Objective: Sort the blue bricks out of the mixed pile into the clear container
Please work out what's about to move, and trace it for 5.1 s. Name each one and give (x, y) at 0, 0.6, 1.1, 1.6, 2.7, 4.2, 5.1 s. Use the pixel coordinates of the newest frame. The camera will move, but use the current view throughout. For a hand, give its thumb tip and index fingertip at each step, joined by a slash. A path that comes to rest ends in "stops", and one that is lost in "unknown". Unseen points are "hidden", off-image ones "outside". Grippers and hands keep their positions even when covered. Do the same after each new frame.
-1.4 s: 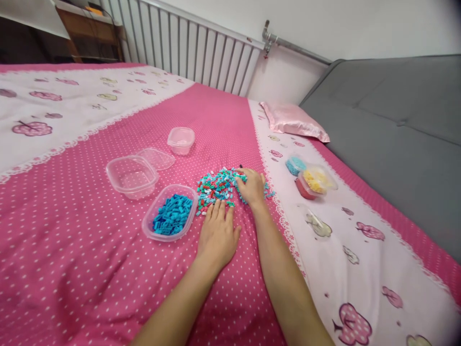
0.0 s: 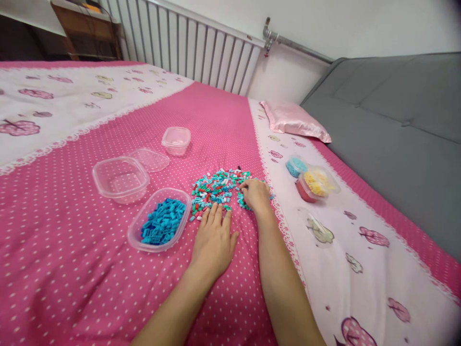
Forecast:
left hand: (235, 230)/(230, 211) (235, 229)/(231, 211) (232, 214)/(237, 213) (217, 212)/(227, 212) stops
right hand: (243, 188)/(239, 189) (234, 194)/(231, 189) (238, 187)/(237, 185) (229, 206)/(222, 194) (231, 193)/(228, 191) (234, 198)/(229, 194) (229, 194)/(224, 188)

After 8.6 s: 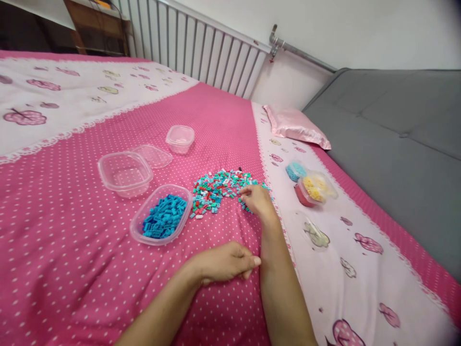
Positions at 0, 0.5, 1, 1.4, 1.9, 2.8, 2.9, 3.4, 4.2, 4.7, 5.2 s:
handful of blue bricks: hidden hidden hidden (228, 239) (223, 231) (228, 240) (228, 241) (232, 246) (232, 246) (217, 227) (215, 229)
left hand: (266, 259)/(246, 279) (265, 261)/(246, 280) (265, 258)/(246, 280) (235, 222)/(237, 236) (230, 216)/(230, 228) (256, 238)/(241, 257) (256, 238)/(241, 257) (250, 228)/(240, 247) (250, 231)/(238, 248) (221, 215)/(227, 221) (220, 214)/(223, 218)
right hand: (244, 197)/(238, 193) (225, 201)/(215, 198) (221, 205)/(215, 200) (231, 199)/(228, 194) (227, 198)/(222, 194) (214, 212)/(212, 203) (212, 210)/(211, 205) (219, 200)/(219, 195) (219, 197)/(211, 193) (225, 194)/(224, 190) (225, 193)/(216, 188)

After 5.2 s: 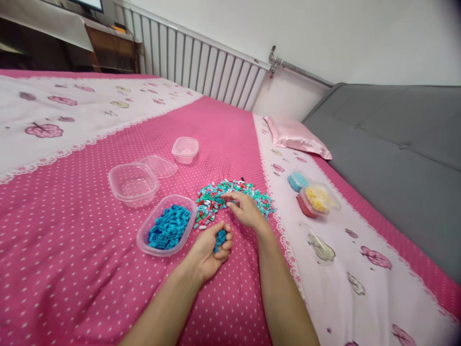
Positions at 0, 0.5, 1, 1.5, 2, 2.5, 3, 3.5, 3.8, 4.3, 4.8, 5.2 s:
left hand: (225, 225)/(228, 229) (225, 224)/(226, 231) (225, 223)/(227, 230) (223, 223)/(230, 226) (260, 249)/(242, 275) (271, 289)/(240, 309) (265, 283)/(240, 302) (263, 280)/(240, 298) (264, 282)/(240, 301) (265, 281)/(240, 300) (264, 280)/(240, 298) (262, 276)/(239, 296)
right hand: (230, 203)/(221, 198) (244, 208)/(240, 206) (225, 207)/(220, 205) (234, 219)/(227, 218) (237, 205)/(231, 200) (200, 225)/(199, 220) (238, 208)/(234, 205) (220, 220)/(217, 216) (245, 212)/(242, 210) (206, 221)/(203, 216) (246, 215)/(241, 211) (209, 210)/(209, 193)

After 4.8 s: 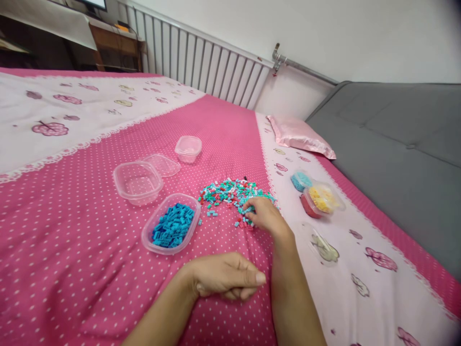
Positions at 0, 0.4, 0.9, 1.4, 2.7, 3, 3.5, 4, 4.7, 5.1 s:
left hand: (268, 280)/(243, 298) (267, 276)/(243, 296) (267, 279)/(242, 297) (267, 280)/(242, 298) (267, 278)/(243, 296) (267, 277)/(242, 295) (268, 276)/(243, 296) (262, 258)/(243, 280) (227, 223)/(233, 228) (226, 223)/(230, 228)
right hand: (248, 214)/(244, 210) (212, 209)/(212, 192) (235, 213)/(227, 215) (203, 220)/(199, 204) (223, 207)/(219, 201) (221, 208)/(217, 203) (223, 202)/(219, 203) (220, 209)/(212, 205) (230, 202)/(229, 197) (236, 215)/(227, 211)

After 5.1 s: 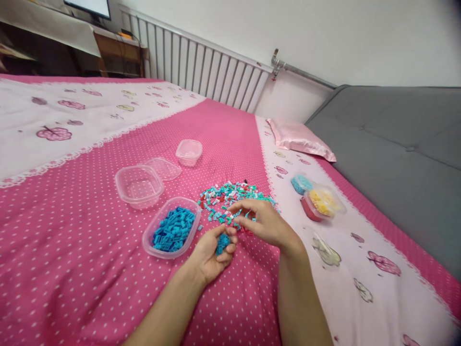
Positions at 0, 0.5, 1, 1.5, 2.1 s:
handful of blue bricks: (223, 243) (234, 264) (234, 264) (233, 255) (229, 244)
left hand: (227, 227)/(231, 231) (257, 242)/(245, 262) (257, 242)/(243, 262) (244, 233)/(243, 254) (234, 225)/(238, 238)
right hand: (237, 218)/(228, 214) (226, 217)/(223, 217) (225, 224)/(219, 219) (230, 217)/(226, 215) (244, 206)/(240, 202)

